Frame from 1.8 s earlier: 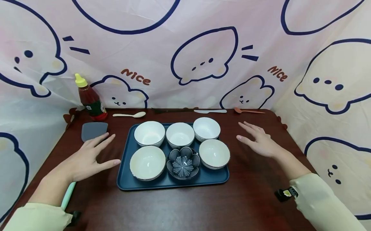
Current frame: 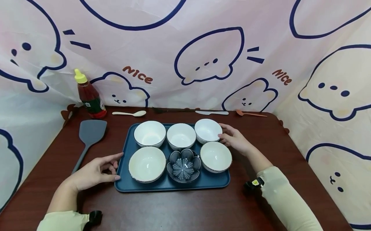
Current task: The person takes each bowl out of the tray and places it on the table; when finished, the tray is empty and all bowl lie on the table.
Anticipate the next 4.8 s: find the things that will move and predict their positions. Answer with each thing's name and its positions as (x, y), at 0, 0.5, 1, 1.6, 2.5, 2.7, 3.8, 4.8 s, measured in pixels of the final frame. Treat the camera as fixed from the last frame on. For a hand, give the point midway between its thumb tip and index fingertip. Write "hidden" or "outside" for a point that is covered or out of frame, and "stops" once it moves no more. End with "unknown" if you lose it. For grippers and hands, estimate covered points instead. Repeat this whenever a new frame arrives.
small white bowl: (208, 130) (208, 130) (209, 129) (223, 121) (230, 124) stops
right hand: (214, 129) (215, 129) (217, 127) (230, 120) (238, 124) (238, 124) (245, 138) (223, 152)

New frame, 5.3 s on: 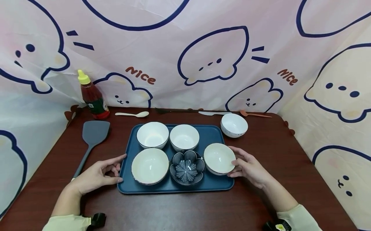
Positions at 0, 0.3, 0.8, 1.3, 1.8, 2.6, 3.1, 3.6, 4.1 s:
cream patterned bowl: (220, 158) (220, 159) (235, 151) (260, 140) (268, 134) (262, 129) stops
right hand: (226, 154) (227, 154) (243, 146) (269, 138) (276, 134) (268, 130) (269, 131) (278, 130) (267, 131)

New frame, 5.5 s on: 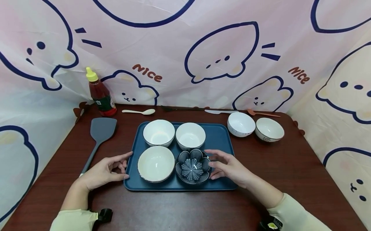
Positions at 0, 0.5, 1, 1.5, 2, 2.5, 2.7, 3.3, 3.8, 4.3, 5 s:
dark blue flower-shaped bowl: (193, 167) (193, 168) (201, 164) (230, 155) (247, 149) stops
right hand: (204, 156) (201, 158) (210, 156) (238, 148) (255, 143) (257, 143) (255, 143) (257, 144) (260, 139) (228, 131) (200, 132)

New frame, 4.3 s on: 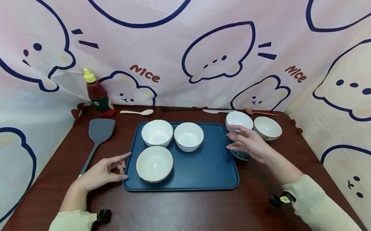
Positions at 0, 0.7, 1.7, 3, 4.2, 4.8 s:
white bowl with dark rim: (188, 137) (188, 137) (189, 137) (235, 139) (283, 145) (280, 149)
right hand: (226, 130) (198, 132) (196, 132) (244, 135) (290, 143) (287, 146)

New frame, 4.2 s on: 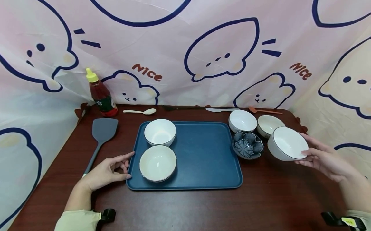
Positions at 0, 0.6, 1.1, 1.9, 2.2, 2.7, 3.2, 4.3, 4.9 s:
white bowl with dark rim: (288, 144) (285, 148) (281, 151) stops
right hand: (295, 142) (291, 145) (288, 148) (295, 146) (297, 144) (272, 140) (243, 135) (189, 131) (172, 128)

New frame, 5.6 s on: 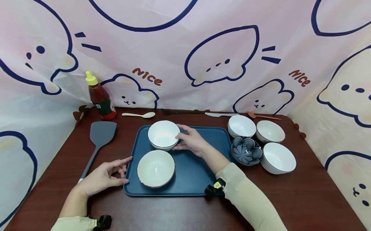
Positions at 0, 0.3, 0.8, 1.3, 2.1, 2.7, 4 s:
white bowl with dark rim: (163, 135) (170, 135) (189, 139) (208, 150) (241, 173) (258, 181) (262, 185)
right hand: (172, 131) (179, 130) (196, 134) (215, 145) (247, 163) (263, 171) (266, 174)

